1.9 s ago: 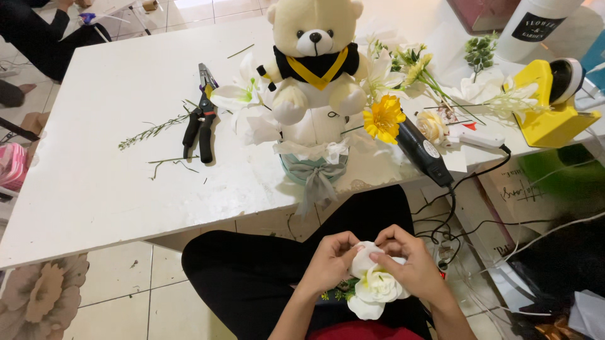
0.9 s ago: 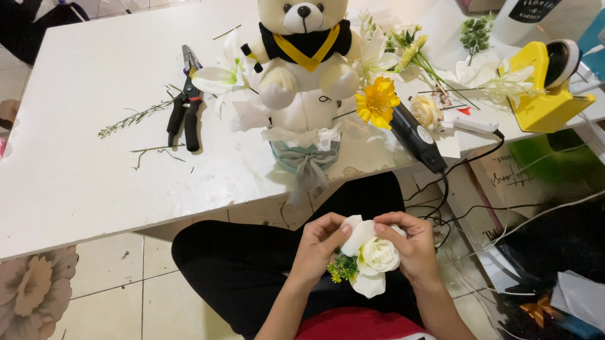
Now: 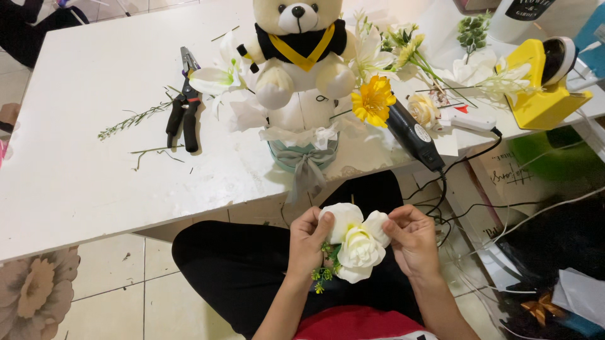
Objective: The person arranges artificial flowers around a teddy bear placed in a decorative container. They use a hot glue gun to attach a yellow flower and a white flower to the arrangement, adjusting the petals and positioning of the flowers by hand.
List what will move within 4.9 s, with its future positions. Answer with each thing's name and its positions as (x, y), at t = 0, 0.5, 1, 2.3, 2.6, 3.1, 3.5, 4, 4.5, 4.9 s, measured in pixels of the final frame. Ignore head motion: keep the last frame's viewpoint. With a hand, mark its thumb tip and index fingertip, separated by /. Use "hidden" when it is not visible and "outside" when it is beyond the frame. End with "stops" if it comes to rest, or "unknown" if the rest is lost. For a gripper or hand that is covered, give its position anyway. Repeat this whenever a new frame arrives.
white artificial rose with green sprig: (355, 243) (363, 252) (362, 255) (360, 226) (367, 236) (349, 223) (364, 213) (367, 219) (366, 218) (353, 214)
left hand: (330, 213)/(323, 231) (344, 219)/(327, 241) (343, 220)/(318, 247) (343, 226)/(334, 199) (349, 242)/(346, 207) (339, 220)/(333, 198) (350, 221)/(349, 219) (345, 232)/(364, 238) (364, 228)/(362, 236) (340, 213)/(333, 236)
right hand: (385, 224)/(391, 218) (384, 218)/(390, 219) (395, 217)/(396, 223) (384, 226)/(387, 221) (399, 220)/(395, 226) (376, 236)/(379, 210) (379, 223)/(394, 215) (388, 228)/(403, 231) (388, 229)/(401, 228) (388, 220)/(403, 226)

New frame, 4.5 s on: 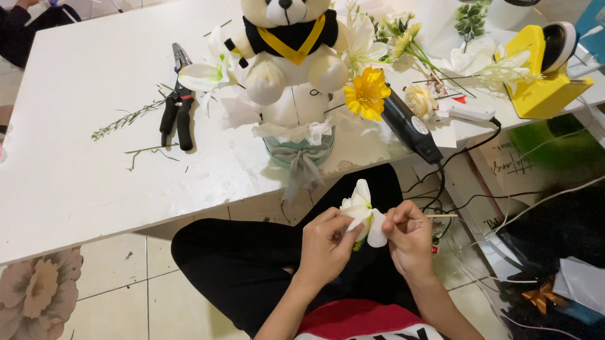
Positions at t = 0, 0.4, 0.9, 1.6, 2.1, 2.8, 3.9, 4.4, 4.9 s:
white artificial rose with green sprig: (362, 214) (349, 211) (343, 206) (375, 224) (376, 228) (360, 261) (377, 244) (369, 266) (367, 270)
left hand: (360, 224)/(358, 232) (335, 210)/(328, 233) (339, 213)/(334, 229) (333, 224)/(329, 208) (345, 225)/(343, 218) (341, 225)/(337, 225) (330, 210)/(335, 207) (358, 241)/(349, 232) (358, 242)/(351, 247)
right hand: (384, 225)/(397, 224) (385, 216)/(399, 221) (391, 210)/(392, 202) (376, 223)/(378, 220) (384, 219)/(371, 205) (362, 234)/(370, 251) (375, 217)/(375, 216) (360, 231)/(359, 232) (362, 238)/(362, 240)

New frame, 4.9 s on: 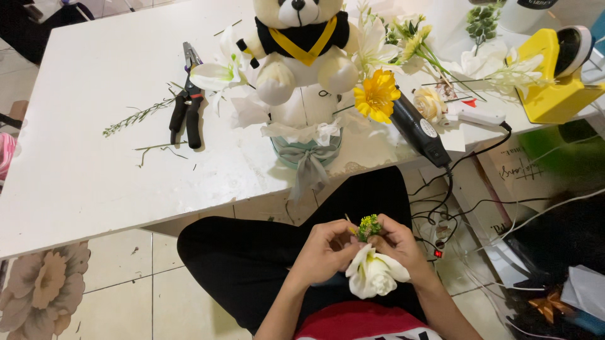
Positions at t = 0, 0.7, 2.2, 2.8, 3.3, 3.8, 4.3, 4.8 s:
left hand: (365, 243)/(359, 247) (367, 244)/(360, 235) (374, 257)/(361, 246) (364, 243)/(360, 239) (378, 253)/(370, 250) (367, 241)/(365, 233) (375, 241)/(365, 234) (373, 240)/(370, 223)
right hand: (369, 239)/(370, 241) (373, 243)/(370, 236) (363, 246)/(368, 241) (374, 233)/(363, 228) (371, 245)/(387, 246) (369, 239)/(363, 239) (374, 231)/(380, 230) (370, 232)/(380, 229)

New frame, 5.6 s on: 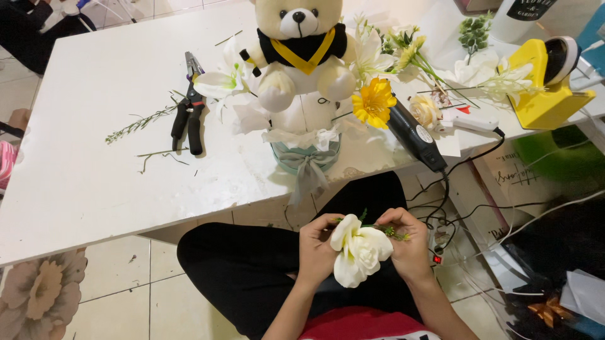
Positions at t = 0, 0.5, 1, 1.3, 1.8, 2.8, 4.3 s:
white artificial rose with green sprig: (359, 250) (348, 243) (352, 239) (353, 229) (355, 238) (360, 237) (352, 242)
left hand: (349, 227)/(350, 221) (342, 229)/(338, 214) (338, 225)/(340, 220) (329, 220)/(331, 214) (315, 238)/(328, 215) (340, 229)/(337, 213) (354, 256)/(341, 210)
right hand: (369, 235)/(380, 226) (363, 242)/(373, 233) (364, 243)/(367, 215) (348, 260)/(342, 238) (357, 248)/(356, 226) (377, 228)/(362, 224) (364, 240)/(353, 218)

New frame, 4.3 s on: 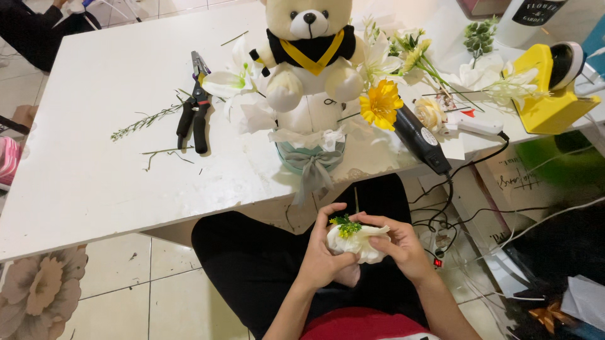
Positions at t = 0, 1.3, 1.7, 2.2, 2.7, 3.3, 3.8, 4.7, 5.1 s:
left hand: (360, 256)/(347, 210) (353, 240)/(338, 201) (343, 226)/(333, 202) (343, 226)/(332, 201) (340, 223)/(333, 204) (365, 247)/(342, 204) (366, 251)/(341, 206) (352, 235)/(339, 202) (354, 241)/(337, 206)
right hand: (369, 240)/(358, 218) (368, 236)/(360, 224) (369, 239)/(359, 226) (375, 242)/(360, 227) (375, 237)/(359, 226) (356, 247)/(352, 214) (358, 233)/(361, 203) (375, 221)/(371, 215) (359, 240)/(363, 213)

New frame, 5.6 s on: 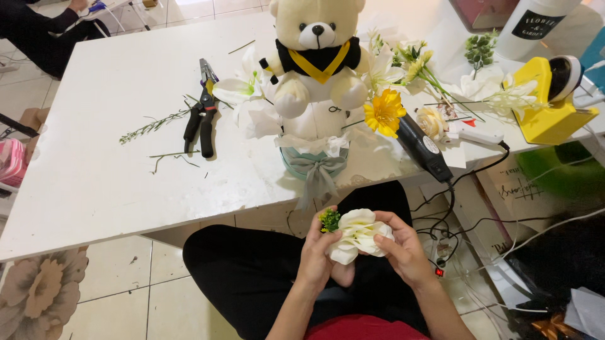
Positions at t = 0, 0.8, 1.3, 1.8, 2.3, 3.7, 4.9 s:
white artificial rose with green sprig: (359, 234) (362, 234) (361, 234) (350, 220) (333, 216) (314, 212) (318, 218)
black heat gun with red nozzle: (422, 146) (422, 146) (422, 146) (422, 146) (407, 140) (420, 260) (410, 261)
left hand: (341, 234)/(336, 208) (358, 246)/(341, 211) (363, 257)/(342, 208) (332, 229)/(320, 200) (311, 214)/(307, 199) (308, 217)/(291, 202) (299, 217)/(302, 207)
right hand: (375, 237)/(371, 217) (374, 239)/(368, 217) (377, 231)/(371, 213) (415, 179)/(430, 161) (402, 157)/(421, 126) (471, 293)/(440, 252) (468, 298)/(434, 277)

